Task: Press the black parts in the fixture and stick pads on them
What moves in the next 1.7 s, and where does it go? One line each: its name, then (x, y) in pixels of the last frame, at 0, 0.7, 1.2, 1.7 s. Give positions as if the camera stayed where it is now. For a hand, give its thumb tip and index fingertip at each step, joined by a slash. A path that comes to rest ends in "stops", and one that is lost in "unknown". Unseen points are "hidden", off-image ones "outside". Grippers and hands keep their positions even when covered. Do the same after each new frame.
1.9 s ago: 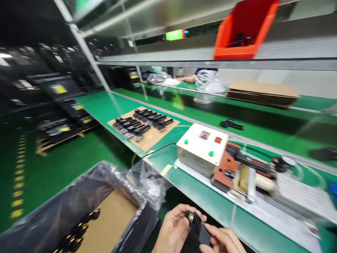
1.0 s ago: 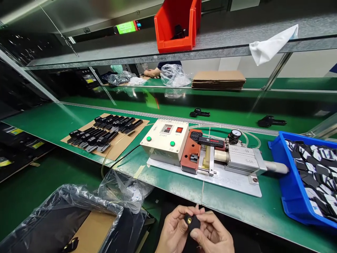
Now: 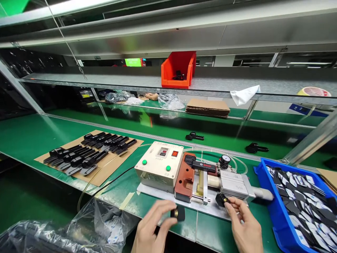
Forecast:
black plastic part with brass insert: (178, 213) (189, 186) stops
black plastic part with brass insert: (221, 200) (229, 211) stops
small black adhesive pad: hidden hidden (264, 234) (206, 252)
left hand: (174, 217)/(176, 209) (188, 184)/(191, 179) (215, 249)/(217, 244) (206, 247)/(207, 251)
right hand: (227, 204)/(228, 200) (323, 214)/(321, 210) (272, 228)/(261, 221) outside/(206, 243)

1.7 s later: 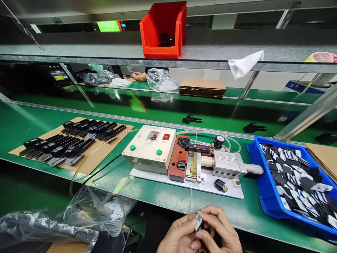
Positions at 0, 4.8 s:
small black adhesive pad: (199, 223) (267, 247)
left hand: (198, 220)/(199, 222) outside/(228, 229)
right hand: (201, 230)/(198, 216) (275, 247)/(264, 235)

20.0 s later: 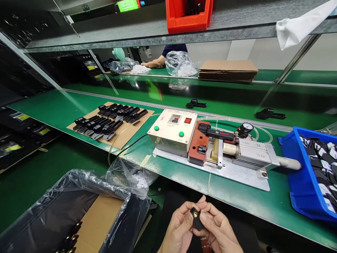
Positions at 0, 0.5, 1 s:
black plastic part with brass insert: (202, 150) (202, 150) (234, 159)
black plastic part with brass insert: (196, 218) (189, 208) (192, 171)
left hand: (193, 212)/(198, 212) (184, 200)/(190, 198) (192, 174)/(193, 169)
right hand: (199, 213)/(196, 213) (197, 204)/(193, 203) (240, 162)/(240, 159)

